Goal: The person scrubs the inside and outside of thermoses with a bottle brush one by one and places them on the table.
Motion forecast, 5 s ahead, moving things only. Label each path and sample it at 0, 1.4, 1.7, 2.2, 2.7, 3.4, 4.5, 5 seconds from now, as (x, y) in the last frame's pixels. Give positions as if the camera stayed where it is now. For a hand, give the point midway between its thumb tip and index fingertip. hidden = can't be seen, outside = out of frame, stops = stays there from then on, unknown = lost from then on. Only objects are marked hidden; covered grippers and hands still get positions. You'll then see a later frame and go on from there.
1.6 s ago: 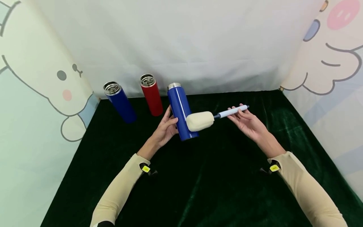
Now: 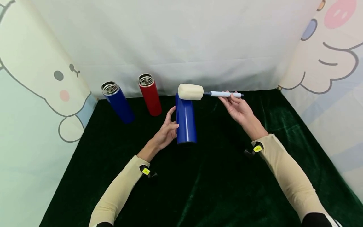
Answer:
sponge bottle brush with light blue handle: (210, 94) (215, 123) (214, 118) (210, 102) (209, 97) (212, 108) (215, 109) (215, 101)
right hand: (234, 90) (236, 111) (235, 108) (234, 98) (232, 92) (236, 101) (238, 103) (239, 98)

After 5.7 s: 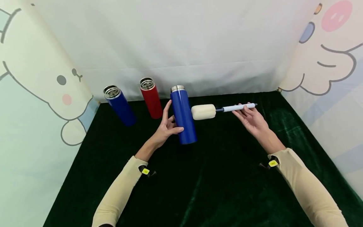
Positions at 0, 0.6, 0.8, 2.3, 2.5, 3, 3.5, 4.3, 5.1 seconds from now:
blue thermos: (183, 115) (180, 109) (181, 109) (182, 111) (183, 111) (183, 111) (186, 113) (181, 102) (184, 92)
sponge bottle brush with light blue handle: (224, 109) (227, 116) (231, 117) (243, 117) (235, 120) (232, 120) (227, 122) (240, 119) (243, 123)
left hand: (176, 113) (172, 107) (173, 106) (175, 106) (176, 106) (176, 107) (179, 108) (176, 102) (181, 94)
right hand: (249, 104) (252, 106) (257, 106) (273, 103) (265, 104) (260, 106) (253, 106) (271, 109) (273, 113)

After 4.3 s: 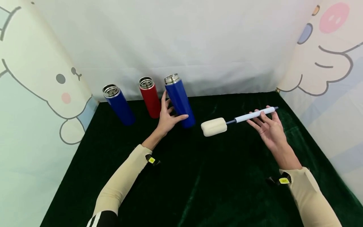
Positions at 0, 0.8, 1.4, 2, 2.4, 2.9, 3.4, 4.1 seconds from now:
blue thermos: (180, 101) (183, 92) stops
red thermos: (150, 98) (150, 98) (150, 98) (150, 98) (150, 98) (151, 98) (155, 102) (177, 121)
sponge bottle brush with light blue handle: (239, 119) (241, 123) (242, 122) (240, 120) (238, 118) (239, 119) (237, 118) (240, 103)
left hand: (176, 101) (181, 93) (181, 98) (167, 107) (144, 103) (149, 98) (154, 102) (172, 120)
right hand: (269, 109) (271, 113) (272, 113) (269, 111) (267, 108) (269, 109) (268, 108) (274, 92)

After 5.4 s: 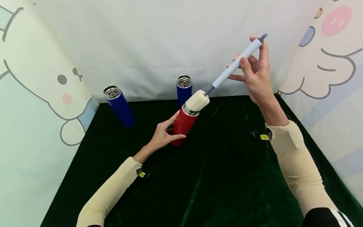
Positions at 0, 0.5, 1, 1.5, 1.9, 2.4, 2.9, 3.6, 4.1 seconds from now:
sponge bottle brush with light blue handle: (223, 77) (216, 74) (212, 80) (210, 89) (210, 91) (196, 103) stops
right hand: (248, 44) (228, 43) (222, 51) (222, 59) (223, 64) (197, 94) (204, 80) (201, 91) (201, 89)

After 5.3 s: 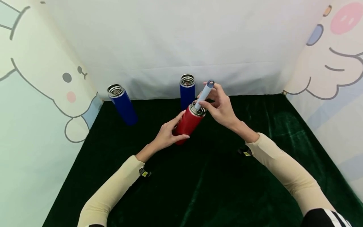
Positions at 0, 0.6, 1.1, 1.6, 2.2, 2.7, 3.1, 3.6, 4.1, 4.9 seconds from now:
sponge bottle brush with light blue handle: (199, 105) (202, 99) (211, 87) (217, 85) (213, 89) (200, 99) (201, 100) (210, 88) (217, 76) (221, 75)
right hand: (203, 92) (220, 69) (230, 56) (236, 53) (228, 58) (205, 81) (209, 72) (225, 51) (235, 42) (244, 40)

